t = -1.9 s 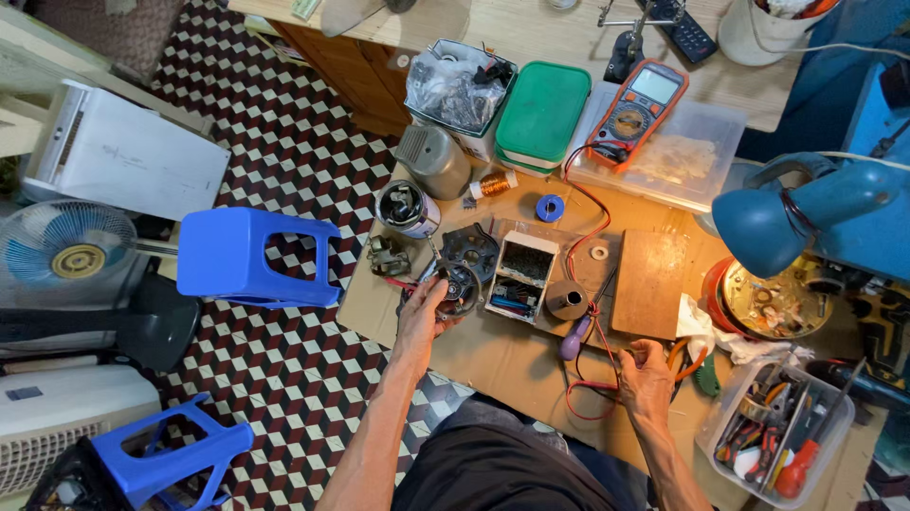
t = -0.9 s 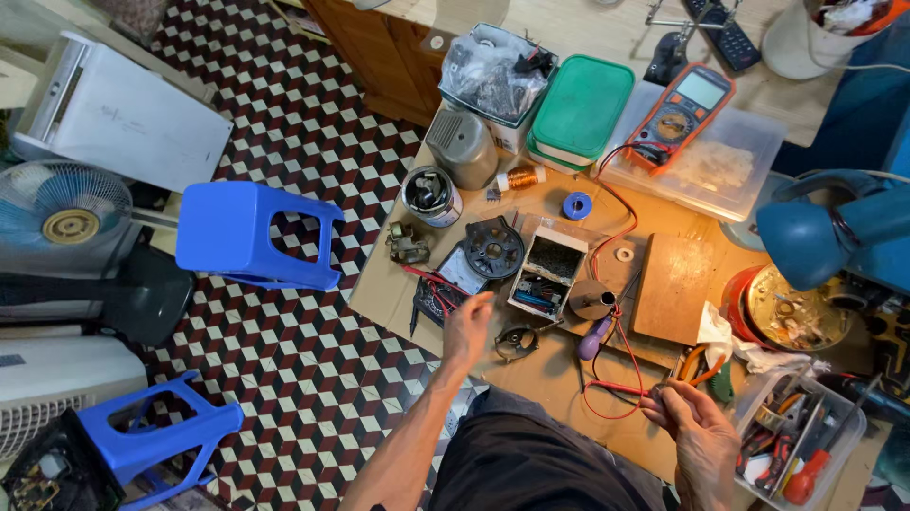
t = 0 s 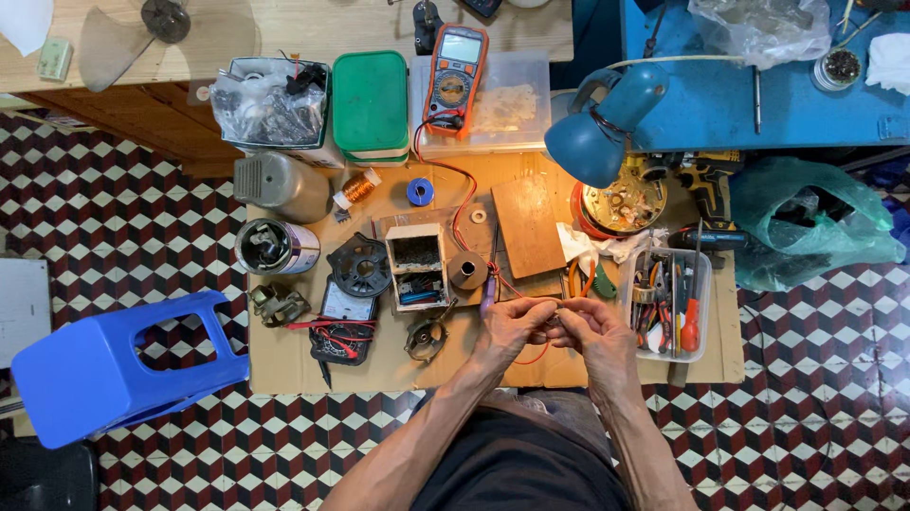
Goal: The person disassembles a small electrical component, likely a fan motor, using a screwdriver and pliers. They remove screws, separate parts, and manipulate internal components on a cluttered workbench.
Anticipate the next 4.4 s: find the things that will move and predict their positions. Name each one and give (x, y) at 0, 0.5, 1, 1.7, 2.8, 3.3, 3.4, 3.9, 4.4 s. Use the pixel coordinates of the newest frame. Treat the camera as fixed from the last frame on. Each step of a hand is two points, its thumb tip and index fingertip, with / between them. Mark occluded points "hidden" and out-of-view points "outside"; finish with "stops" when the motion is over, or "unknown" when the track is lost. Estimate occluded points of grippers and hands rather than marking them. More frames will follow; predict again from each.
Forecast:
round metal motor end housing: (279, 304) (279, 304) (279, 304) (279, 304) (277, 309) (321, 318) (348, 299) (389, 271) (538, 263)
thin metal retaining washer: (553, 315) (526, 298) (530, 250) (539, 239) (539, 239) (539, 239) hidden hidden hidden
left hand: (548, 302)/(555, 304) (516, 297)/(516, 307) (526, 249)/(526, 246) (416, 324)/(423, 320) (286, 293)/(277, 298) (307, 300)/(352, 286) (330, 279)/(377, 269) (352, 274)/(394, 256) (499, 252)/(529, 256)
right hand: (569, 312)/(565, 303) (597, 295)/(587, 302) (602, 282)/(594, 286) (566, 316)/(570, 274) (569, 362)/(583, 329) (548, 262)/(552, 253) (516, 231)/(514, 224) (481, 223)/(470, 214) (604, 304)/(601, 300)

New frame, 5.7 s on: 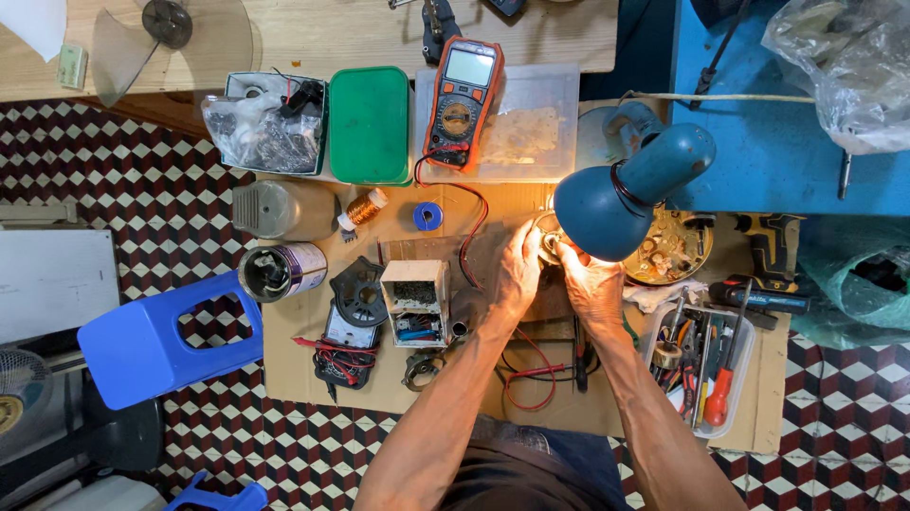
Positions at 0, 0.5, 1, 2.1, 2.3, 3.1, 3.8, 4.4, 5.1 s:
round metal motor end housing: (552, 241) (547, 246) (543, 251) (548, 257) (547, 258) (523, 240) (548, 258) (550, 260) (487, 223)
white felt washer: (550, 243) (549, 248) (544, 255) (548, 259) (546, 260) (521, 240) (547, 257) (548, 258) (482, 216)
thin metal retaining washer: (544, 281) (544, 281) (544, 281) (544, 281) (544, 281) (544, 281) (593, 296) (601, 284) (545, 296)
left hand: (534, 235)/(527, 221) (531, 244)/(526, 229) (532, 256)/(528, 235) (543, 262)/(528, 253) (542, 256)/(526, 255) (515, 240)/(506, 237) (540, 256)/(531, 250) (541, 256)/(534, 250) (466, 218)/(466, 222)
right hand: (563, 248)/(568, 249) (562, 244)/(569, 239) (555, 251)/(557, 251) (556, 253)/(558, 238) (554, 254)/(561, 240) (575, 286)/(578, 277) (598, 301)/(599, 297) (618, 285)/(606, 282) (613, 298)/(611, 289)

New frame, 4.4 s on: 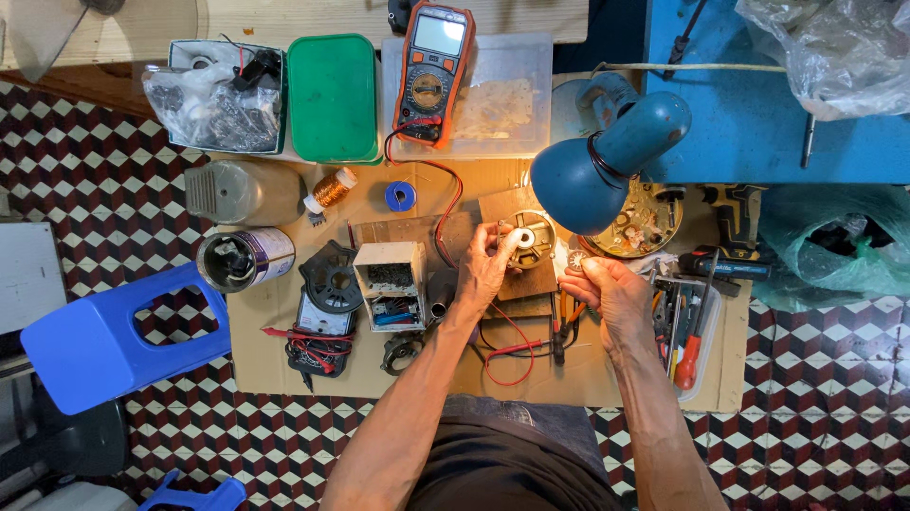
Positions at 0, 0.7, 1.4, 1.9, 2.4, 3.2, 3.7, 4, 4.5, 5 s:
round metal motor end housing: (526, 238) (457, 196) (341, 250) (337, 249) (315, 273) (348, 281) (473, 291) (517, 264) (500, 247) (491, 213)
white felt washer: (523, 237) (457, 196) (342, 247) (338, 248) (316, 270) (350, 279) (473, 288) (517, 264) (500, 246) (491, 213)
thin metal retaining washer: (577, 260) (521, 276) stops
left hand: (516, 235)/(509, 228) (440, 197)/(440, 201) (319, 256)/(326, 258) (316, 258)/(324, 261) (295, 281)/(299, 278) (323, 288)/(325, 280) (448, 294)/(449, 279) (501, 261)/(494, 253) (486, 244)/(477, 238) (476, 214)/(469, 208)
right hand: (592, 260)/(581, 258) (587, 274)/(585, 265) (491, 262)/(546, 208) (519, 271)/(557, 241) (467, 358)/(471, 346) (537, 294)/(538, 275) (560, 277)/(564, 268) (557, 278)/(566, 272) (572, 263)/(574, 261) (549, 279)/(553, 276)

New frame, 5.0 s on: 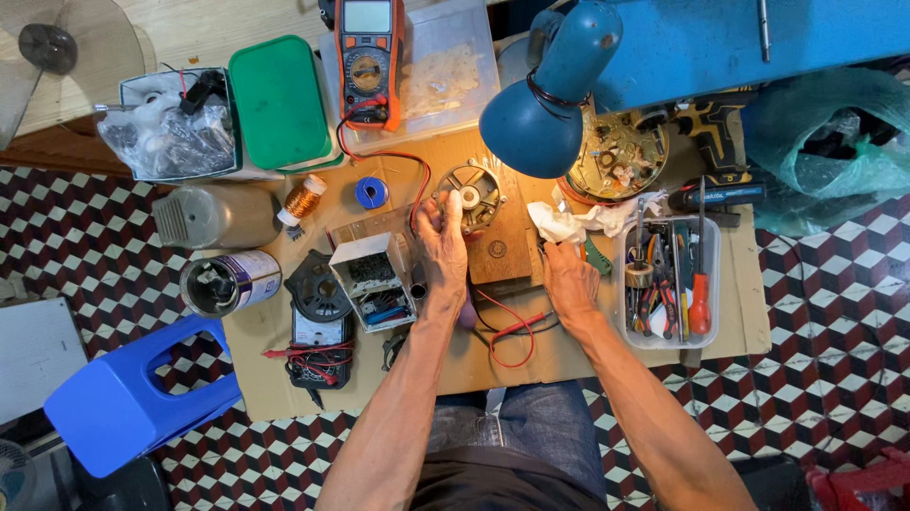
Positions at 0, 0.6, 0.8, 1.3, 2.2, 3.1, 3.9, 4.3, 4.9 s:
round metal motor end housing: (468, 197) (495, 222) (494, 222) (494, 226) (495, 234) stops
white felt washer: (468, 197) (494, 220) (493, 221) (493, 223) (493, 231) stops
small metal bushing: hidden (554, 244) (557, 253) (558, 233) (520, 186) (533, 194) (526, 199) stops
left hand: (452, 200)/(446, 197) (481, 218)/(477, 213) (479, 220)/(476, 214) (481, 223)/(479, 217) (479, 230)/(474, 229) (480, 230)/(478, 232) (480, 230)/(481, 227) stops
right hand: (545, 256)/(548, 252) (555, 255)/(557, 243) (571, 255)/(560, 249) (576, 236)/(558, 229) (536, 195)/(535, 177) (531, 203)/(539, 182) (541, 203)/(542, 179) (547, 203)/(544, 186) (540, 212)/(541, 191)

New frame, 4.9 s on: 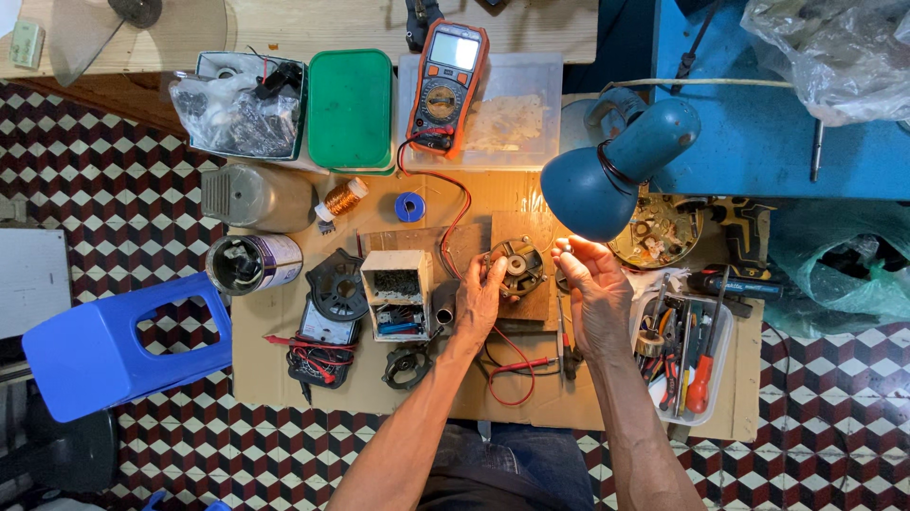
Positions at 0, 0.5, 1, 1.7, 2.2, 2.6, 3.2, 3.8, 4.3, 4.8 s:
round metal motor end housing: (516, 268) (521, 266) (534, 262) (538, 262) (537, 261) (534, 266) (526, 266) (524, 267) (510, 266) (513, 266)
small metal bushing: (556, 251) (553, 259) (546, 260) (532, 261) (533, 262) (533, 265) hidden hidden (510, 265) (513, 264)
left hand: (501, 259)/(501, 255) (506, 258)/(506, 255) (523, 269)/(515, 256) (532, 275)/(518, 255) (531, 275)/(519, 256) (515, 270)/(516, 256) (528, 262)/(512, 260) (524, 263)/(508, 254) (511, 265)/(493, 252) (509, 267)/(478, 258)
right hand: (567, 260)/(572, 240) (566, 260)/(565, 251) (551, 264)/(550, 253) (536, 266)/(539, 257) (536, 267)/(540, 255) (575, 261)/(574, 256) (564, 268)/(554, 260) (561, 269)/(552, 260) (538, 273)/(540, 265) (542, 272)/(540, 265)

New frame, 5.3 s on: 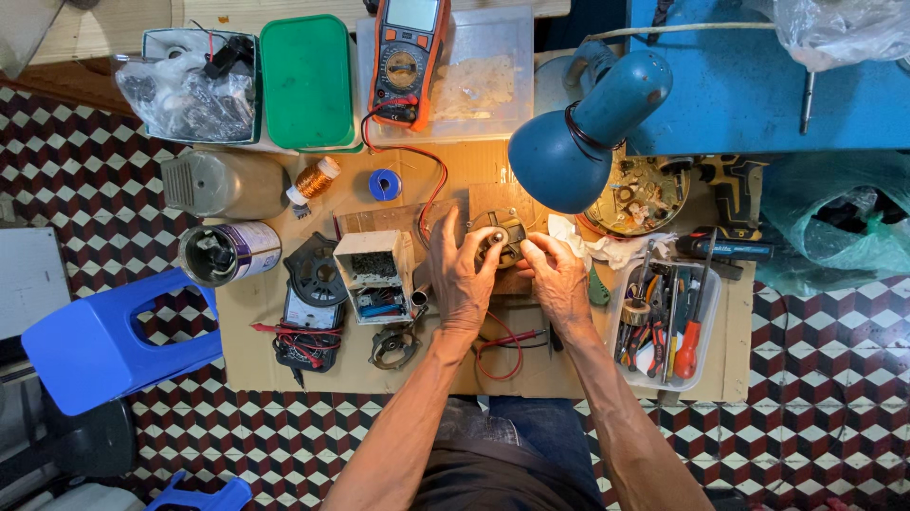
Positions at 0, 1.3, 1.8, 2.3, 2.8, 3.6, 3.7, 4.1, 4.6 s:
round metal motor end housing: (498, 238) (498, 240) (494, 239) (491, 240) (494, 240) (502, 241) (505, 246) (512, 303) (526, 322)
left hand: (501, 243)/(489, 230) (496, 242)/(493, 231) (495, 241)/(492, 235) (496, 237)/(482, 207) (499, 238)/(497, 221) (510, 238)/(518, 212) (507, 245)/(509, 216) (502, 328)/(490, 306) (502, 351)/(496, 340)
right hand: (527, 243)/(525, 235) (525, 244)/(525, 235) (521, 243)/(521, 234) (519, 242)/(520, 232) (523, 242)/(523, 230) (532, 241)/(529, 229) (530, 259)/(531, 240) (539, 327)/(552, 299) (540, 341)/(567, 315)

